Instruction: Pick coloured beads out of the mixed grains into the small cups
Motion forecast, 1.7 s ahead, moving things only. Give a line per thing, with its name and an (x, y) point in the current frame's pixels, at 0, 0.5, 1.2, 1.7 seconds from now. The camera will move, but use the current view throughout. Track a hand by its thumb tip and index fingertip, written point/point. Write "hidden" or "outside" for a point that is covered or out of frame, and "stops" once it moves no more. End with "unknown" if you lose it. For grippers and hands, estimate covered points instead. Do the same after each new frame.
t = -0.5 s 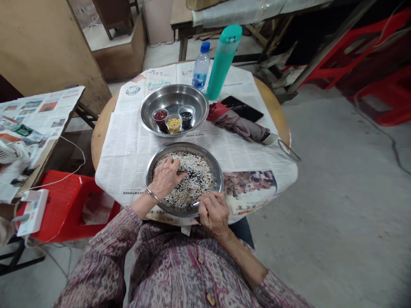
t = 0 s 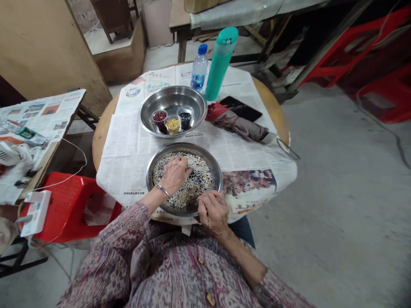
left hand: (189, 170)/(187, 166) (186, 158)/(192, 157) (189, 172)/(189, 172) (178, 168)/(185, 169)

